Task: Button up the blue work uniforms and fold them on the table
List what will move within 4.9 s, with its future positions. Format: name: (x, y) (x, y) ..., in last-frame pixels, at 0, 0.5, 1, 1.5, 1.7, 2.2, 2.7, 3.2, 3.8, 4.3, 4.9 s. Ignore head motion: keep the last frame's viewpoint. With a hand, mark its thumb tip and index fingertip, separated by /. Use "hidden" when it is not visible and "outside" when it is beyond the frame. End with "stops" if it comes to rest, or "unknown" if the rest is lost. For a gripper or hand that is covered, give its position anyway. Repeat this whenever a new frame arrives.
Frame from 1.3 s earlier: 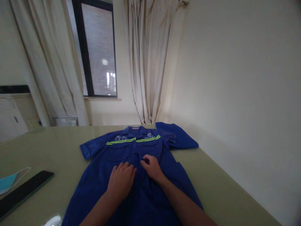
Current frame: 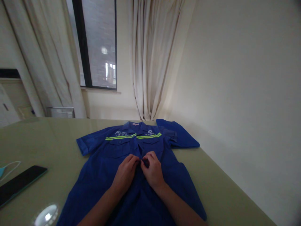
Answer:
left hand: (137, 161)/(141, 162) (135, 162)/(138, 163) (138, 163)/(138, 160) (133, 158)/(137, 154) (132, 167)/(135, 157) (132, 155)/(132, 154) (135, 153)/(137, 153) (135, 152)/(138, 153) (134, 152)/(137, 152) (136, 150)/(136, 150) (132, 149)/(134, 146)
right hand: (143, 161)/(142, 161) (139, 161)/(139, 161) (142, 162)/(141, 162) (144, 160)/(141, 162) (138, 151)/(141, 152) (142, 148)/(140, 146) (138, 153)/(136, 149) (139, 151)/(139, 151) (140, 150)/(137, 152) (139, 151)/(137, 152) (139, 153)/(135, 151)

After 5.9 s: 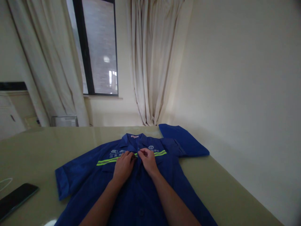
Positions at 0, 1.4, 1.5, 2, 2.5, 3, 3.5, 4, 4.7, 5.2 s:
blue work shirt with neon chest stripes: (139, 192) (140, 191) (140, 191) (140, 191) (139, 192) (139, 194) (131, 193) (133, 191) (133, 186) (133, 186)
left hand: (135, 158)/(135, 158) (134, 155)/(136, 156) (133, 155)/(135, 157) (133, 154)/(135, 154) (134, 159)/(138, 157) (128, 156)/(133, 148) (139, 171)/(136, 160) (145, 165)/(140, 153) (139, 152)/(140, 147) (142, 155)/(145, 149)
right hand: (139, 151)/(138, 152) (136, 153)/(136, 155) (137, 155)/(135, 155) (136, 154)/(135, 155) (137, 154)/(137, 159) (137, 156)/(138, 149) (176, 149)/(178, 147) (155, 134)/(155, 129) (148, 147)/(156, 143) (148, 148)/(154, 141)

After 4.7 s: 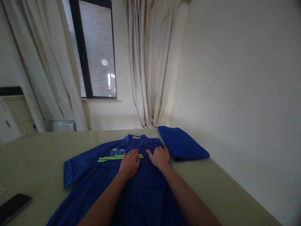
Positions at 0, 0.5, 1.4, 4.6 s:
blue work shirt with neon chest stripes: (133, 191) (132, 192) (133, 196) (131, 198)
left hand: (139, 157)/(140, 151) (142, 159)/(145, 153) (87, 150)/(84, 149) (83, 175)/(81, 173)
right hand: (148, 151)/(156, 146) (148, 151)/(154, 144) (148, 153)/(153, 146) (168, 160)/(170, 159)

